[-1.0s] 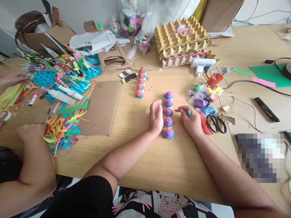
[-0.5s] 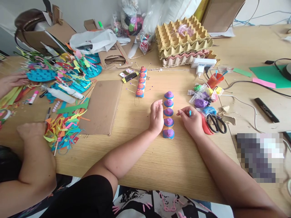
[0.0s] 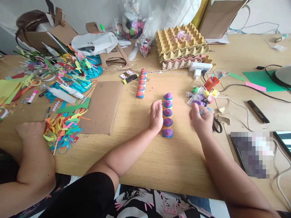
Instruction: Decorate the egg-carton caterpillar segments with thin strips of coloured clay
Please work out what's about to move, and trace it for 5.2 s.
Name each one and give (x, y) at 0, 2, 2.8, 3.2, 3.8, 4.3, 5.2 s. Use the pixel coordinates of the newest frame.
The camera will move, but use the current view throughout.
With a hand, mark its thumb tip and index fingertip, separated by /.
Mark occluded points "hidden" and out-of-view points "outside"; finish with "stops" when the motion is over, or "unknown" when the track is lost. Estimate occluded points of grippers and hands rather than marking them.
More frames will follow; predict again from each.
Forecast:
thin blue sculpting tool: (201, 112) (254, 88) (194, 124) (206, 107) (200, 113) (210, 107) (227, 96)
small clear bag of yellow clay: (208, 94) (242, 88) (178, 110) (159, 106) stops
left hand: (160, 103)/(161, 102) (162, 103)/(162, 102) (171, 110)/(171, 115) (152, 101)/(157, 107) stops
right hand: (193, 102)/(194, 117) (236, 89)/(240, 87) (180, 117)/(180, 115) (197, 112)/(201, 106) (196, 112)/(196, 111) (207, 100)/(214, 98) (220, 98)/(218, 99)

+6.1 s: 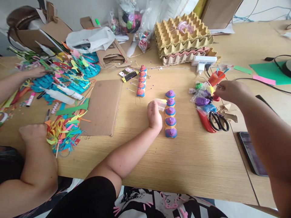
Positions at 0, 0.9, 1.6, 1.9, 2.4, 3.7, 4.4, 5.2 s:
thin blue sculpting tool: (221, 87) (221, 88) (197, 121) (199, 117) (206, 116) (199, 124) (188, 129) (188, 135)
small clear bag of yellow clay: (161, 104) (161, 104) (169, 105) (184, 113) (189, 112) (186, 120) (184, 125) (185, 127)
left hand: (153, 99)/(159, 105) (154, 100)/(159, 105) (162, 103)/(167, 105) (177, 115)/(179, 118) (181, 117)/(179, 115) (178, 125)/(177, 127) (179, 126)/(179, 127) (180, 128)/(178, 129)
right hand: (216, 91)/(220, 93) (216, 91)/(220, 91) (187, 114)/(182, 117) (190, 115)/(184, 113) (193, 112)/(194, 115) (187, 123)/(192, 121) (181, 128)/(180, 132) (181, 132)/(187, 138)

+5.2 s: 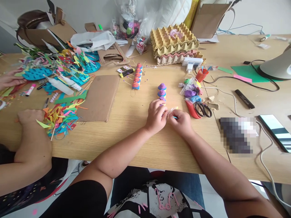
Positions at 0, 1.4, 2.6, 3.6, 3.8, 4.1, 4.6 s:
thin blue sculpting tool: (175, 117) (175, 117) (177, 119) (174, 120) (173, 120) (176, 119) (184, 108)
right hand: (170, 116)/(174, 120) (169, 114)/(173, 121) (170, 114)/(177, 121) (169, 116)/(175, 121) (169, 117)/(175, 122) (170, 114)/(177, 122) (175, 105)/(174, 108)

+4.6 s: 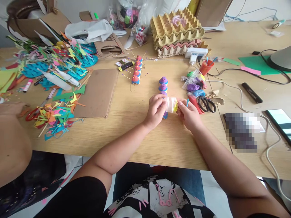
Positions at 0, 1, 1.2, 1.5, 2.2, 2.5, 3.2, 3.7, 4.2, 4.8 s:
thin blue sculpting tool: (187, 103) (198, 103) (196, 103) (186, 105) (191, 104) (189, 105) (191, 106) (193, 103) (191, 103) (187, 105)
small clear bag of yellow clay: (172, 105) (178, 104) (177, 106) (175, 104) (177, 110) (176, 110) (176, 107) (174, 109) stops
left hand: (166, 102)/(166, 105) (170, 105)/(167, 104) (172, 107)/(171, 104) (169, 104)/(169, 105) (167, 109)/(177, 110) (172, 110)/(173, 110) (171, 108)/(172, 107) stops
right hand: (177, 100)/(177, 103) (186, 96)/(189, 102) (184, 99)/(185, 101) (173, 104)/(175, 109) (185, 99)/(184, 110) (183, 100)/(183, 112) (180, 102)/(182, 104) (178, 105)/(181, 106) (178, 104)/(180, 105) (176, 103)/(179, 107)

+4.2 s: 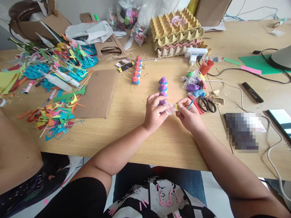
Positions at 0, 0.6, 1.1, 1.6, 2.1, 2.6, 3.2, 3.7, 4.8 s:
thin blue sculpting tool: (191, 104) (186, 105) (186, 105) (188, 107) (191, 109) (189, 111) (186, 112) (188, 93) (184, 91)
small clear bag of yellow clay: (173, 108) (172, 108) (173, 107) (173, 108) (176, 111) (175, 113) (175, 114) (174, 96) (168, 92)
left hand: (171, 108)/(172, 107) (171, 107)/(171, 106) (170, 107)/(171, 106) (172, 109)/(174, 105) (175, 112)/(177, 108) (174, 113)/(176, 109) (174, 114)/(176, 110) (174, 98)/(176, 93) (168, 94)/(169, 90)
right hand: (177, 104)/(179, 105) (176, 103)/(179, 107) (174, 104)/(179, 106) (180, 101)/(182, 110) (182, 103)/(182, 112) (182, 105)/(181, 114) (181, 107)/(180, 115) (180, 88)/(181, 100) (174, 87)/(174, 91)

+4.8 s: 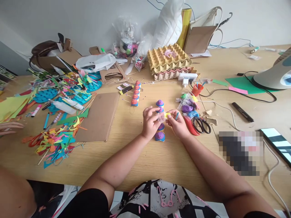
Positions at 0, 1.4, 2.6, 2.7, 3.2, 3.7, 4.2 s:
small clear bag of yellow clay: (164, 116) (164, 120) (167, 118) (167, 118) (167, 117) (174, 110) (168, 115)
left hand: (163, 118)/(164, 113) (166, 119)/(165, 118) (165, 118)/(165, 116) (165, 118)/(165, 117) (163, 117)/(163, 117) (158, 113)/(156, 109) (164, 117)/(159, 109)
right hand: (168, 114)/(169, 114) (168, 114)/(169, 119) (166, 115)/(168, 122) (166, 115)/(168, 123) (167, 114)/(166, 121) (172, 109)/(175, 112) (167, 115)/(169, 117)

